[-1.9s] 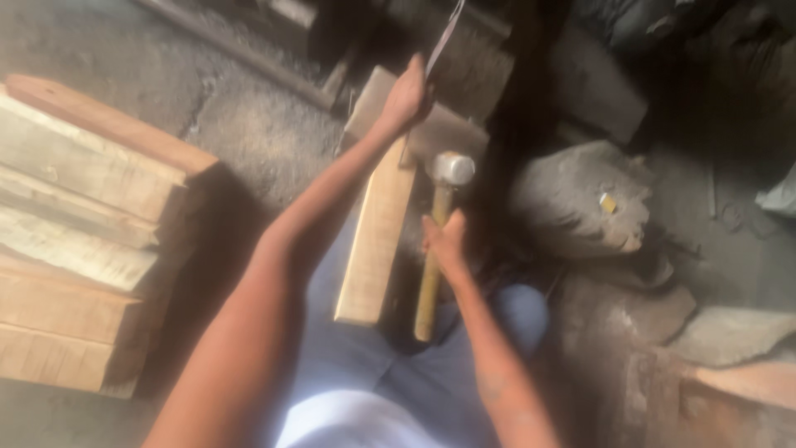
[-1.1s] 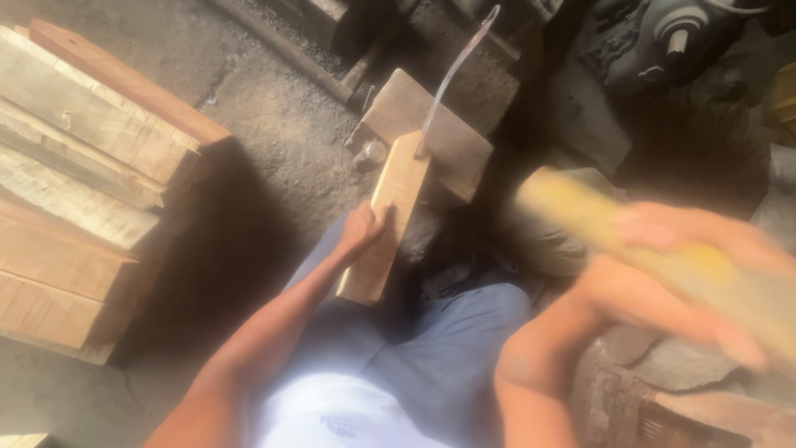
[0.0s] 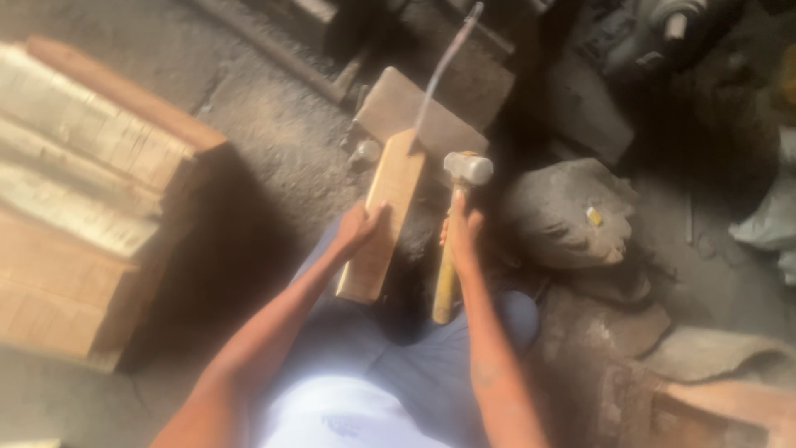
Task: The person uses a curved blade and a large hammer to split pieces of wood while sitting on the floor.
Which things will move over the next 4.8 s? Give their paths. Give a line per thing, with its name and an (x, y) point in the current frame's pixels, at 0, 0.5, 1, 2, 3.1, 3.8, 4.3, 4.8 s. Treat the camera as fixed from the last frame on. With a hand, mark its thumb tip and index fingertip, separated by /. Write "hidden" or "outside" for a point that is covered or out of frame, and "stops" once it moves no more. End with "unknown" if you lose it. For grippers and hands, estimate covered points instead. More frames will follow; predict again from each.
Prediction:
large hammer with wooden handle: (458, 209) (478, 220) (471, 226) (450, 189) (647, 417) outside (744, 377) (534, 210)
wooden plank with curved blade: (386, 209) (394, 216) (498, 20) (416, 20) (396, 66) (437, 128) (447, 128) (446, 137)
left hand: (380, 207)/(367, 216) (391, 237)/(416, 256) (472, 75)/(490, 25) (422, 51)/outside (384, 31)/(393, 29) (436, 147)/(424, 113) (446, 166)/(466, 114) (445, 143)/(441, 130)
right hand: (457, 200)/(450, 221) (472, 207)/(470, 225) (469, 207)/(466, 223) (448, 169)/(444, 178) (596, 383)/(610, 388) (582, 425)/(605, 438) (653, 334)/(668, 337) (519, 216)/(532, 214)

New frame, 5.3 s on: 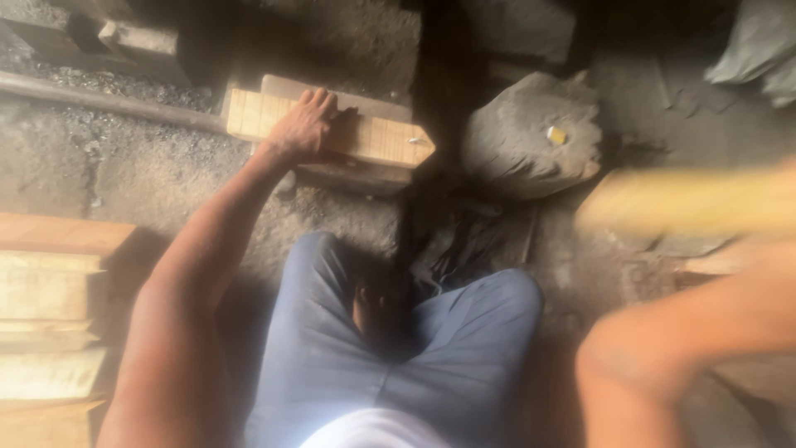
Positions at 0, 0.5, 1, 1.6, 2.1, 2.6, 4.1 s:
large hammer with wooden handle: (709, 203) (462, 196) (754, 91) (627, 124) (443, 185) (404, 206) (614, 72)
wooden plank with curved blade: (336, 129) (336, 137) (346, 128) (339, 128) (331, 128) (338, 129) (327, 253)
left hand: (351, 168)/(329, 115) (351, 166)/(350, 107) (356, 169)/(349, 107) (351, 166)/(350, 105) (340, 169)/(334, 120) (338, 146)/(328, 127) (333, 238)/(331, 263)
right hand: (612, 153)/(624, 156) (444, 192)/(451, 191) (583, 151)/(602, 153) (561, 147)/(574, 152) (428, 200)/(445, 197) (389, 220)/(406, 212) (525, 62)/(530, 67)

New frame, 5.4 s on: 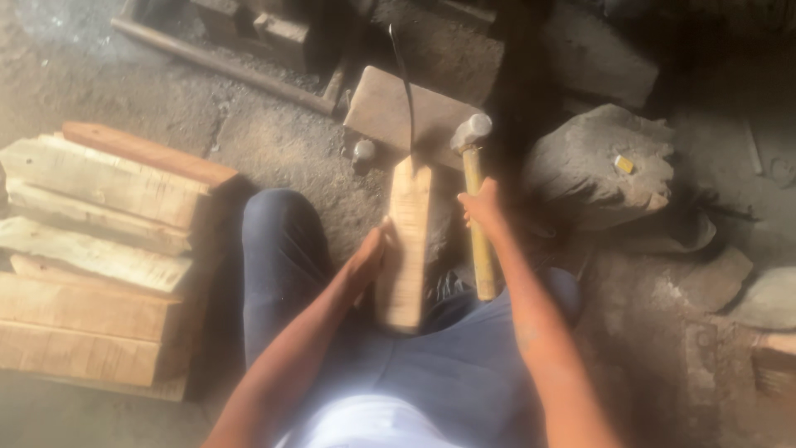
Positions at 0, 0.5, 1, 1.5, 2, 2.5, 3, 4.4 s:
large hammer with wooden handle: (475, 184) (471, 185) (569, 92) (531, 78) (448, 131) (430, 120) (425, 120) (461, 141)
wooden plank with curved blade: (405, 236) (398, 231) (391, 242) (392, 241) (398, 243) (399, 252) (400, 253) (22, 406)
left hand: (385, 221)/(397, 236) (384, 202)/(403, 206) (404, 218)/(400, 228) (403, 221)/(397, 238) (409, 228)/(399, 246) (414, 237)/(404, 253) (415, 236)/(410, 254) (9, 394)/outside
right hand: (461, 195)/(474, 191) (458, 181)/(465, 188) (511, 114)/(517, 109) (482, 118)/(486, 123) (440, 161)/(451, 168) (419, 147)/(423, 130) (426, 144)/(433, 135) (427, 162)/(464, 147)

